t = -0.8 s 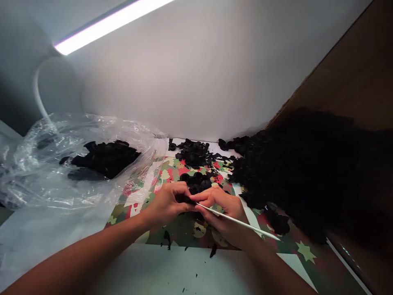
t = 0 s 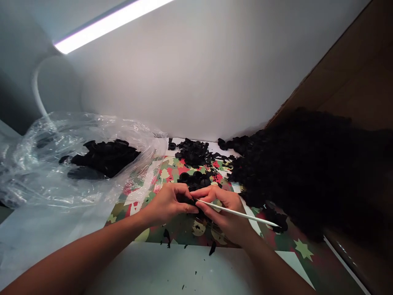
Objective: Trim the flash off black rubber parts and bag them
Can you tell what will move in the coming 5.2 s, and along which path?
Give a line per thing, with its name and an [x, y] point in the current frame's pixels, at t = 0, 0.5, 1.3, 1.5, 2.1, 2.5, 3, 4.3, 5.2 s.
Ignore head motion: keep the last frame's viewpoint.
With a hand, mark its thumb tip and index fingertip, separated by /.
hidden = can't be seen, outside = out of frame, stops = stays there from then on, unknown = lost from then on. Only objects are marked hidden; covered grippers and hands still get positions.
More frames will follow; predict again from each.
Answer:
white-handled trimming knife: [236, 213] [233, 219] [236, 222] [235, 222] [222, 232] [240, 212] [221, 220] [234, 220] [243, 212]
round black rubber part: [187, 201] [185, 200] [186, 199] [185, 199] [190, 195] [190, 196] [198, 188] [198, 196] [197, 195]
left hand: [199, 211]/[189, 207] [199, 211]/[187, 209] [199, 205]/[190, 206] [195, 206]/[190, 206] [197, 206]/[191, 204] [200, 209]/[198, 193] [190, 187]/[195, 176] [199, 210]/[199, 184] [198, 204]/[197, 190]
right hand: [200, 201]/[203, 210] [196, 205]/[199, 213] [199, 205]/[200, 213] [198, 205]/[199, 213] [200, 198]/[196, 202] [214, 180]/[207, 189] [209, 187]/[206, 192] [204, 187]/[207, 201] [205, 187]/[209, 205]

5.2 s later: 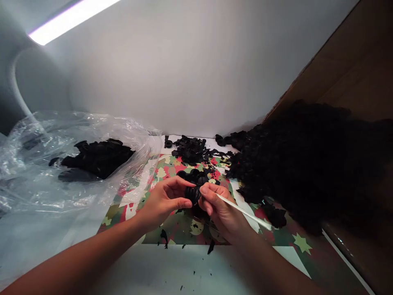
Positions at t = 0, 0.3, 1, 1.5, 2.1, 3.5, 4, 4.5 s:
white-handled trimming knife: [241, 211] [234, 224] [245, 209] [241, 220] [233, 217] [249, 183] [225, 191] [230, 194]
round black rubber part: [193, 194] [190, 192] [180, 192] [181, 194] [180, 196] hidden hidden hidden
left hand: [194, 204]/[193, 189] [193, 201]/[194, 185] [187, 193]/[187, 193] [185, 196]/[188, 198] [183, 195]/[187, 196] [114, 140]/[116, 142] [182, 180]/[182, 178] [189, 192]/[189, 182]
right hand: [201, 186]/[206, 204] [194, 194]/[194, 200] [215, 175]/[205, 181] [199, 198]/[200, 201] [197, 199]/[195, 205] [229, 164]/[214, 165] [203, 179]/[204, 181] [202, 182]/[199, 191]

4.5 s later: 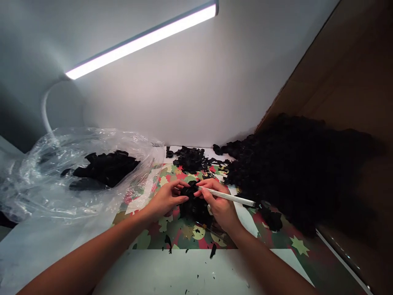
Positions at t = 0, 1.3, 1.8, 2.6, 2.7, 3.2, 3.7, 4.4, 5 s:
white-handled trimming knife: [227, 197] [225, 206] [245, 182] [223, 220] [216, 220] [197, 217] [218, 206] [211, 221] [264, 197]
round black rubber part: [190, 191] [188, 189] [192, 188] [189, 193] [189, 192] [191, 197] [179, 192] [186, 192] [169, 180]
left hand: [190, 197]/[190, 188] [190, 194]/[184, 189] [188, 190]/[188, 180] [187, 188]/[189, 184] [186, 187]/[187, 179] [192, 198]/[193, 194] [181, 193]/[187, 187] [187, 197]/[189, 183] [178, 185]/[178, 175]
right hand: [202, 186]/[200, 195] [197, 194]/[200, 204] [220, 175]/[221, 182] [204, 191]/[192, 192] [200, 191]/[194, 195] [200, 186]/[196, 190] [209, 180]/[209, 191] [189, 197]/[199, 207] [213, 199]/[224, 208]

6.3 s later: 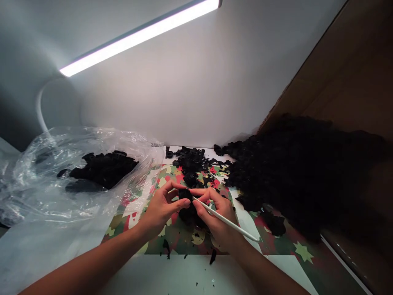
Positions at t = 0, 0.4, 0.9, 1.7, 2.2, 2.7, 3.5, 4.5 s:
white-handled trimming knife: [225, 220] [215, 225] [210, 213] [200, 216] [194, 218] [183, 282] [239, 203] [223, 217]
round black rubber part: [185, 195] [186, 195] [188, 196] [187, 195] [186, 199] [168, 187] [182, 195] [185, 198]
left hand: [189, 201]/[183, 193] [189, 200]/[184, 194] [191, 197]/[183, 198] [187, 196]/[184, 189] [193, 203]/[191, 196] [177, 182]/[173, 190] [188, 195]/[185, 189] [191, 202]/[181, 195]
right hand: [195, 200]/[199, 208] [197, 197]/[193, 199] [202, 191]/[196, 193] [209, 192]/[205, 194] [191, 205]/[196, 215] [178, 237]/[185, 254] [212, 185]/[203, 192] [194, 200]/[197, 210]

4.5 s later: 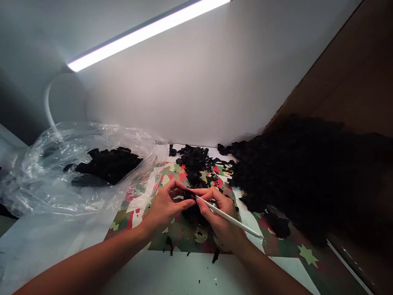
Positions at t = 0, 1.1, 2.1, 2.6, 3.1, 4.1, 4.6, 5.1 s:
white-handled trimming knife: [228, 217] hidden hidden [224, 183] [215, 204] [214, 191] [245, 208] [244, 218]
round black rubber part: [189, 196] [194, 198] [209, 241] [196, 204] [192, 199] [184, 192] [189, 194] [188, 197]
left hand: [195, 200]/[185, 193] [197, 201]/[189, 196] [199, 224]/[198, 239] [199, 205]/[189, 211] [195, 206]/[185, 210] [182, 186]/[176, 193] [184, 188]/[193, 185] [191, 198]/[186, 192]
right hand: [199, 199]/[202, 209] [211, 190]/[205, 193] [219, 189]/[219, 191] [210, 187]/[210, 195] [199, 201]/[196, 203] [209, 190]/[208, 197] [226, 190]/[208, 201] [209, 195]/[209, 194]

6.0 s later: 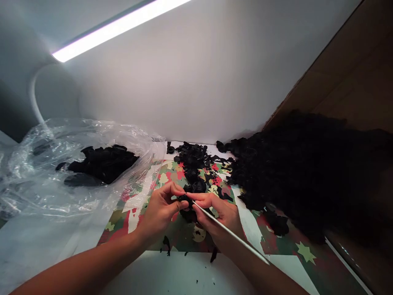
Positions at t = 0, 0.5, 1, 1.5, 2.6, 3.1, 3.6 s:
white-handled trimming knife: [230, 232] [219, 231] [240, 223] [212, 232] [222, 232] [223, 225] [200, 222]
round black rubber part: [185, 202] [187, 204] [190, 200] [191, 199] [190, 200] [195, 196] [193, 200]
left hand: [189, 201]/[180, 200] [191, 202]/[181, 202] [187, 198]/[179, 196] [194, 206]/[189, 192] [188, 200]/[184, 196] [193, 204]/[192, 192] [195, 209]/[193, 186]
right hand: [196, 206]/[194, 212] [198, 200]/[192, 205] [205, 197]/[204, 205] [192, 201]/[189, 193] [197, 200]/[195, 195] [203, 191]/[201, 195] [193, 206]/[191, 190]

